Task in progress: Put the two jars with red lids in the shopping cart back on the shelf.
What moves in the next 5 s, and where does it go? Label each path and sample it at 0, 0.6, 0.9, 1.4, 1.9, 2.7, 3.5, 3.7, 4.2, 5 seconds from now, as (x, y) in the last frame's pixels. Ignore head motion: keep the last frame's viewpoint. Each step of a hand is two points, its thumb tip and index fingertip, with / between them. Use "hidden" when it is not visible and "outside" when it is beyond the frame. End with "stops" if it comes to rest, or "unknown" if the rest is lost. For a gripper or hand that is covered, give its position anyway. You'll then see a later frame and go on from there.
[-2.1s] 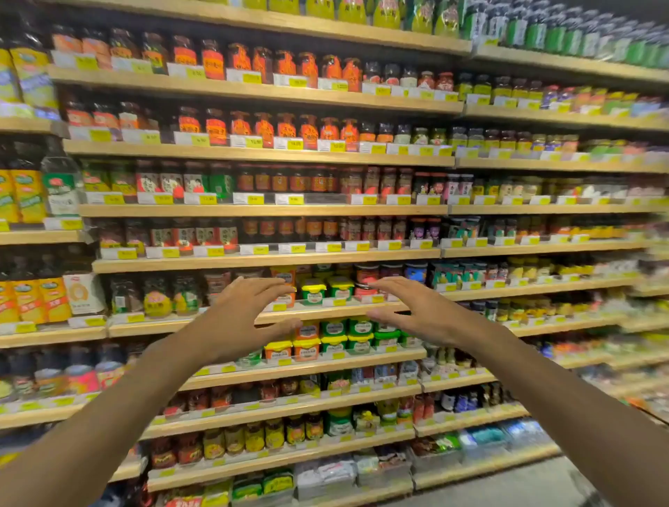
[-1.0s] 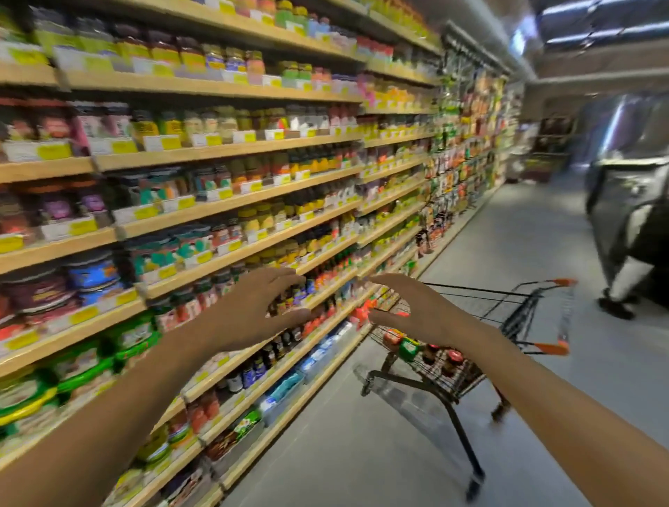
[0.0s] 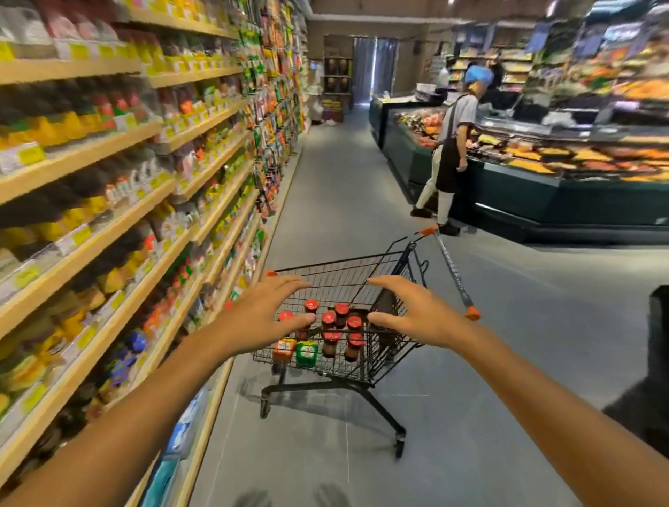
red-lidded chili sauce jar with orange label: (330, 344) (330, 344) (330, 344) (330, 344) (330, 344) (331, 344) (329, 317) (326, 273) (322, 204) (280, 184)
red-lidded chili sauce jar with orange label: (353, 346) (353, 346) (353, 346) (353, 346) (353, 346) (355, 347) (358, 313) (359, 277) (356, 204) (321, 180)
left hand: (314, 316)/(313, 282) (338, 256)/(336, 242) (339, 248)/(337, 245) (338, 280)/(339, 277) (333, 325)/(335, 316) (329, 346)/(330, 327) (332, 318)/(332, 304) (332, 276)/(328, 259) (327, 206)/(321, 192) (290, 178)/(275, 166)
right hand: (369, 315)/(367, 278) (368, 261)/(371, 244) (362, 258)/(366, 246) (360, 282)/(365, 273) (359, 337)/(361, 325) (348, 350)/(354, 340) (349, 315)/(357, 306) (349, 279)/(359, 268) (348, 202)/(362, 192) (317, 176)/(320, 167)

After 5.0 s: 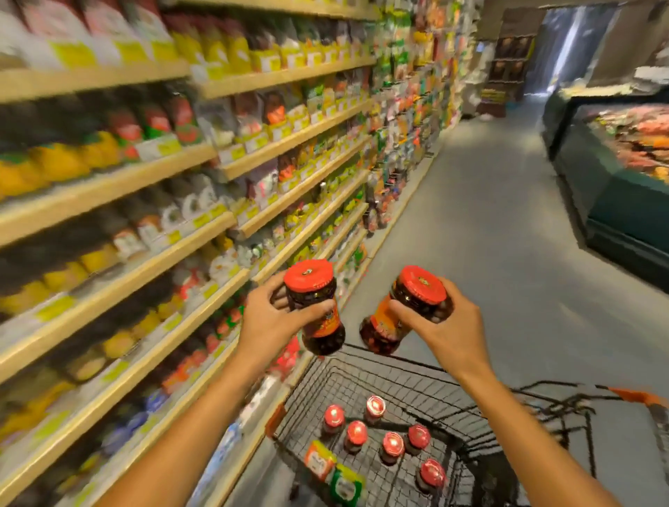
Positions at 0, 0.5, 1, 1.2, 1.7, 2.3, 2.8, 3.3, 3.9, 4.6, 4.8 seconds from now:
red-lidded chili sauce jar with orange label: (316, 306) outside hidden hidden hidden hidden hidden hidden hidden hidden hidden
red-lidded chili sauce jar with orange label: (405, 310) (187, 374) hidden hidden hidden hidden hidden hidden hidden hidden hidden
left hand: (330, 308)/(313, 272) (55, 462)/outside unknown
right hand: (394, 312)/(412, 278) (167, 391)/(180, 331) unknown

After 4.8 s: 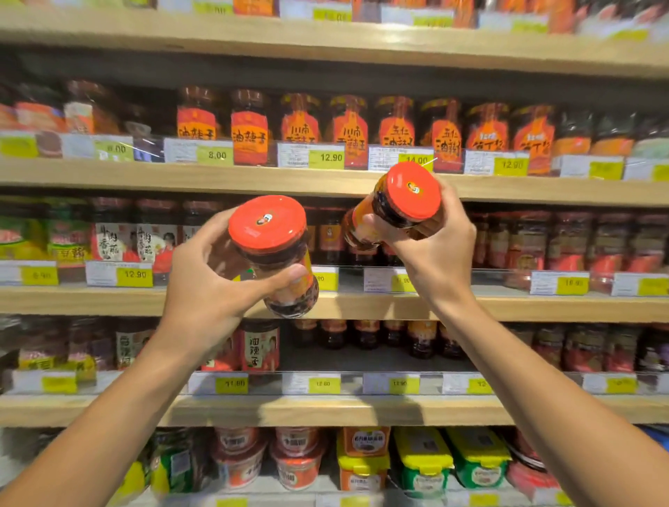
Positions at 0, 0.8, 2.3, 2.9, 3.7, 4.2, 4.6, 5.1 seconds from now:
red-lidded chili sauce jar with orange label: (277, 256) (271, 251) (307, 221) (314, 231) (315, 237) (307, 236) stops
red-lidded chili sauce jar with orange label: (389, 209) (377, 235) (368, 235) (372, 235) (375, 237) (381, 236) (378, 235) (361, 236)
left hand: (301, 277)/(270, 213) (301, 277)/(266, 208) (337, 237)/(306, 188) (337, 252)/(310, 205) (336, 227)/(304, 233) (335, 260)/(314, 213) (349, 272)/(341, 250) (324, 269)/(328, 252)
right hand: (370, 217)/(416, 179) (357, 240)/(382, 237) (361, 246)/(384, 253) (367, 247)/(386, 246) (376, 249)/(390, 246) (388, 254)/(415, 261) (369, 250)/(399, 261) (351, 254)/(380, 264)

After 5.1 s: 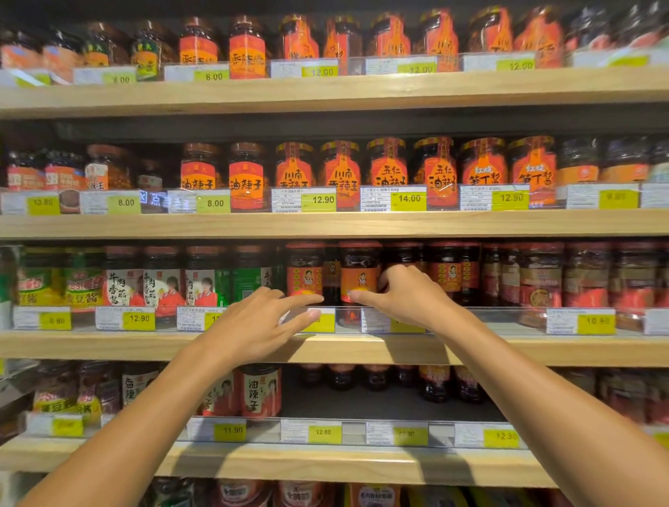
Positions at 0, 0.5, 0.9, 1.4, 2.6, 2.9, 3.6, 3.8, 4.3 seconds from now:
left hand: (316, 312)/(324, 293) (320, 340)/(325, 297) (524, 503)/(523, 430) outside unknown
right hand: (347, 294)/(379, 303) (378, 318)/(392, 276) (565, 484)/(573, 413) unknown

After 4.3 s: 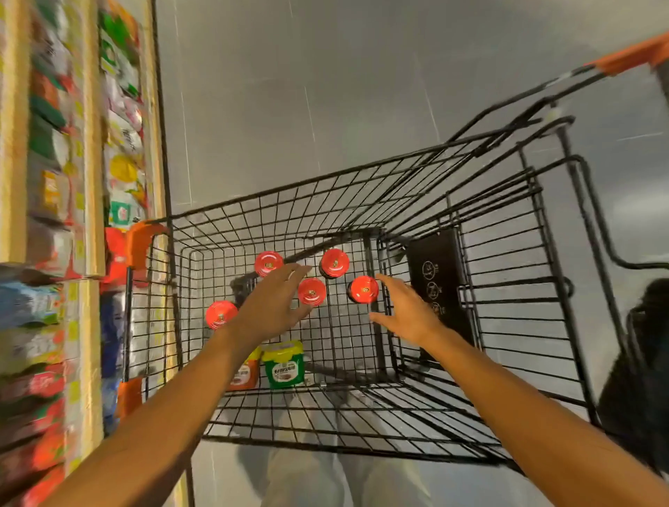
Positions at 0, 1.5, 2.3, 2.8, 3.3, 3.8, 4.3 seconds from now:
red-lidded dark sauce jar with red label: (311, 293) (314, 296) (1, 240) hidden hidden hidden hidden
red-lidded sauce jar with yellow-orange label: (363, 290) (367, 296) (433, 264) hidden hidden hidden hidden
left hand: (311, 304)/(308, 265) (309, 310)/(319, 279) (109, 321)/outside unknown
right hand: (369, 317)/(378, 275) (356, 308)/(372, 277) (404, 331)/(444, 180) unknown

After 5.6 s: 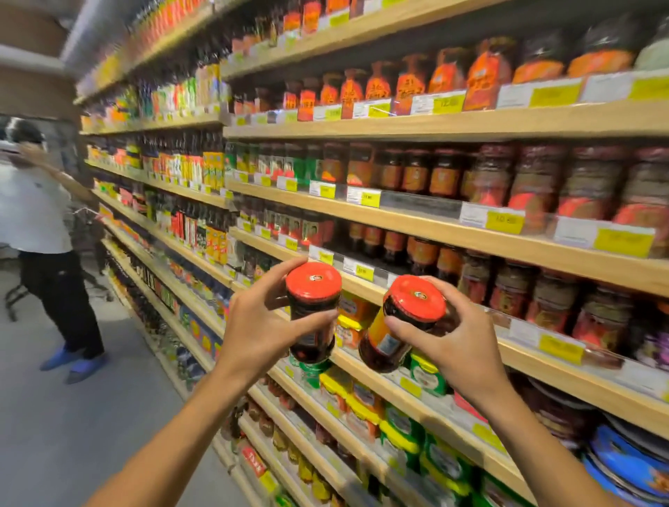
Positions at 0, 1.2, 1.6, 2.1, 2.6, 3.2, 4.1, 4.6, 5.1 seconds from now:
red-lidded dark sauce jar with red label: (313, 312) (310, 208) (300, 200) (296, 200) (301, 196) (315, 182) (359, 153) (376, 166) (385, 165)
red-lidded sauce jar with yellow-orange label: (400, 323) (380, 170) (393, 157) (408, 169) (432, 171) stops
left hand: (335, 320)/(310, 257) (317, 211)/(321, 177) (307, 204)/(309, 169) (303, 206)/(303, 169) (309, 201)/(309, 164) (322, 185)/(318, 147) (373, 156)/(350, 131) (390, 174)/(367, 151) (402, 154)/(372, 147)
right hand: (391, 329)/(408, 282) (365, 169)/(399, 145) (373, 161)/(413, 129) (387, 175)/(422, 148) (415, 157)/(446, 176) (383, 195)/(416, 155) (379, 246)/(404, 209) (385, 246)/(411, 216) (394, 239)/(423, 213)

